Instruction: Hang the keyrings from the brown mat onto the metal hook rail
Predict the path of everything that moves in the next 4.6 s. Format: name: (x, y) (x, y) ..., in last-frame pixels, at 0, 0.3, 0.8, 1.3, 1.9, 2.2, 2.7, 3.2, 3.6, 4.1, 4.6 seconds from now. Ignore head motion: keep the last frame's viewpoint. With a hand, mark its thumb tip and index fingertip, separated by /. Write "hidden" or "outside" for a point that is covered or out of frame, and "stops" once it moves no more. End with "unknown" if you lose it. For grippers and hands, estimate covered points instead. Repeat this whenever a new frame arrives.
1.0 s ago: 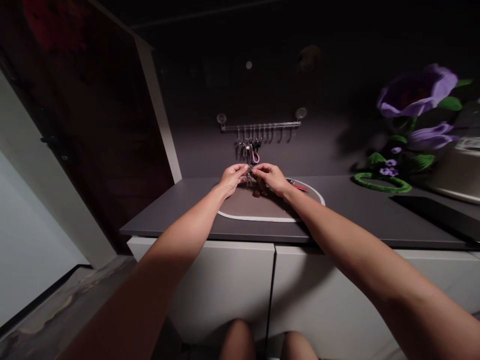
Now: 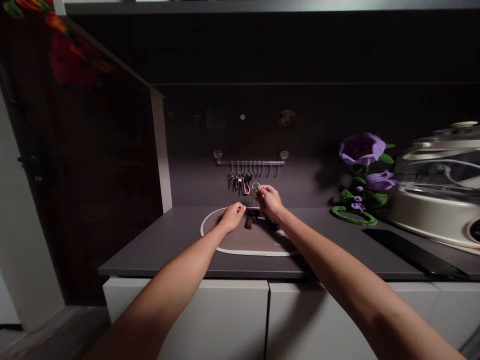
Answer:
keyring with long brown strap: (258, 195) (259, 187) stops
left hand: (245, 207)/(245, 212) (245, 207)/(246, 213) (245, 208)/(244, 213) (243, 208)/(244, 213) (243, 208)/(243, 212) (241, 208)/(242, 212) (241, 212)/(242, 213) (251, 211)/(248, 210) (257, 220)/(252, 220) (249, 220)/(245, 225) (245, 205)/(245, 203)
right hand: (257, 187)/(259, 189) (257, 174)/(258, 176) (257, 171)/(257, 171) (257, 176)/(256, 175) (257, 178)/(257, 178) (255, 181)/(256, 180) (255, 195)/(255, 190) (262, 205)/(258, 203) stops

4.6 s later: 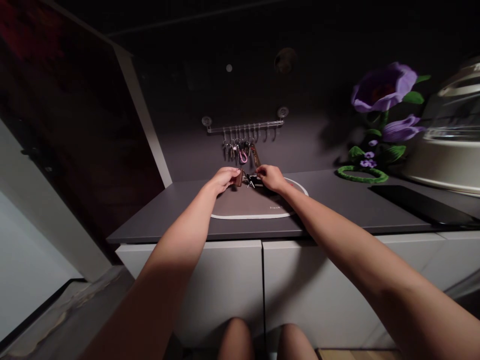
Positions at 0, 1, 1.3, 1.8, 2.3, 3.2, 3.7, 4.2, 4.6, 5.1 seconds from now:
keyring with brown tag and black key: (244, 180) (242, 173) (243, 172) (246, 172) (249, 177) (253, 173) (253, 171) (261, 153) stops
left hand: (241, 173)/(241, 171) (235, 162)/(240, 158) (235, 162)/(238, 160) (238, 166)/(240, 163) (245, 174)/(246, 169) (251, 165)/(249, 167) (249, 165)/(250, 164) (249, 168)/(251, 172) stops
right hand: (259, 174)/(254, 173) (247, 174)/(248, 174) (251, 169)/(251, 171) (256, 162)/(258, 163) (254, 162)/(256, 162) (253, 165)/(254, 167) (257, 152)/(259, 158) (260, 129)/(263, 138) (259, 130)/(261, 138) (259, 136)/(261, 141)

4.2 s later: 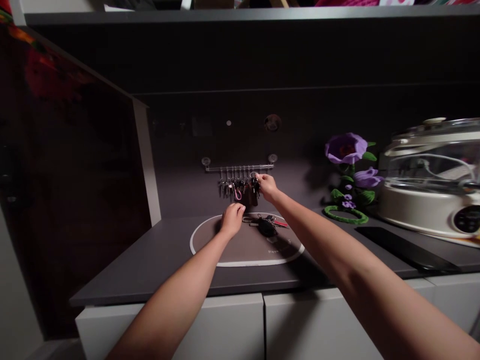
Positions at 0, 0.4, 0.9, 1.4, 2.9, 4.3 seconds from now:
left hand: (243, 207)/(245, 210) (243, 207)/(245, 210) (243, 208)/(245, 212) (246, 214)/(249, 217) (250, 225)/(251, 226) (239, 206)/(239, 206)
right hand: (253, 171)/(256, 179) (251, 172)/(254, 178) (251, 176)/(253, 181) (251, 179)/(253, 182) (270, 216)/(267, 214) (263, 213)/(261, 212)

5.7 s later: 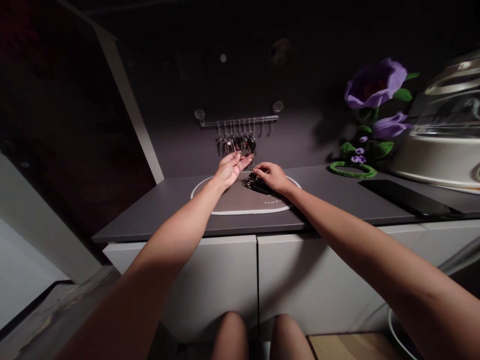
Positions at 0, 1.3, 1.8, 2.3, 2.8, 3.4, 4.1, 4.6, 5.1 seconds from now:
keyring with silver keys: (253, 169) (272, 162) (265, 156) (263, 144) (261, 144) (260, 143) (258, 145) stops
left hand: (240, 155)/(240, 152) (250, 168)/(250, 167) (256, 172)/(254, 171) (250, 167)/(251, 171) (251, 168)/(252, 172) (250, 168)/(251, 172) (249, 169)/(251, 172) (252, 172)/(254, 174) (248, 178)/(249, 180)
right hand: (254, 170)/(253, 172) (272, 146)/(271, 151) (266, 139)/(267, 145) (260, 129)/(262, 134) unknown

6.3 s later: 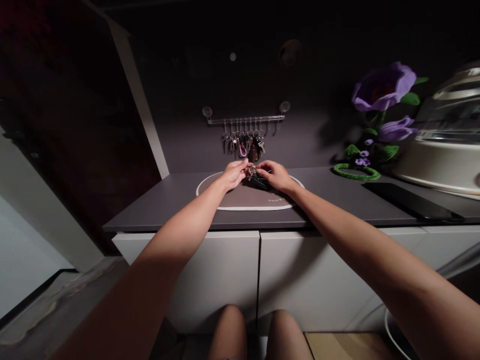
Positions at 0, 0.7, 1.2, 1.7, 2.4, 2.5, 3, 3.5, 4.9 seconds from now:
keyring with black-green fob: (258, 179) (256, 176) (262, 171) (267, 164) (273, 143) stops
left hand: (249, 158)/(250, 164) (248, 154)/(248, 159) (253, 157)/(252, 160) (258, 162)/(257, 157) (257, 168)/(258, 172) (257, 168)/(258, 173) (256, 169)/(257, 173) (256, 169)/(257, 173) (259, 175)/(262, 176)
right hand: (257, 170)/(256, 169) (255, 167)/(256, 168) (261, 158)/(262, 159) (270, 148)/(271, 150) (276, 126)/(277, 130) (275, 125)/(276, 129) (274, 129)/(275, 131) (273, 131)/(275, 135) (272, 175)/(276, 176)

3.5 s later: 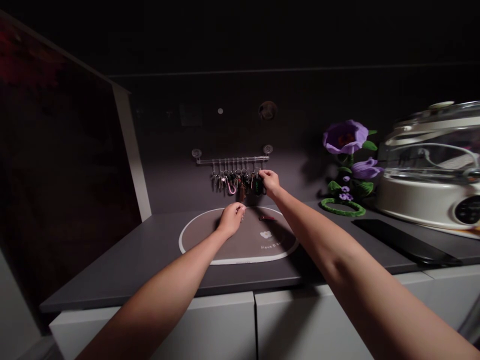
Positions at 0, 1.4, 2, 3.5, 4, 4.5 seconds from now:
keyring with red tag: (268, 218) (268, 218) (261, 220) (252, 212) (259, 200) (268, 174)
left hand: (244, 208)/(246, 212) (248, 215)/(250, 216) (249, 217)/(251, 216) (250, 206)/(249, 207) (247, 208)/(249, 210) (246, 209)/(247, 213)
right hand: (258, 170)/(260, 172) (261, 214)/(265, 215) (258, 218)/(259, 219) (252, 206)/(254, 207) (260, 192)/(261, 195) (269, 164)/(269, 166)

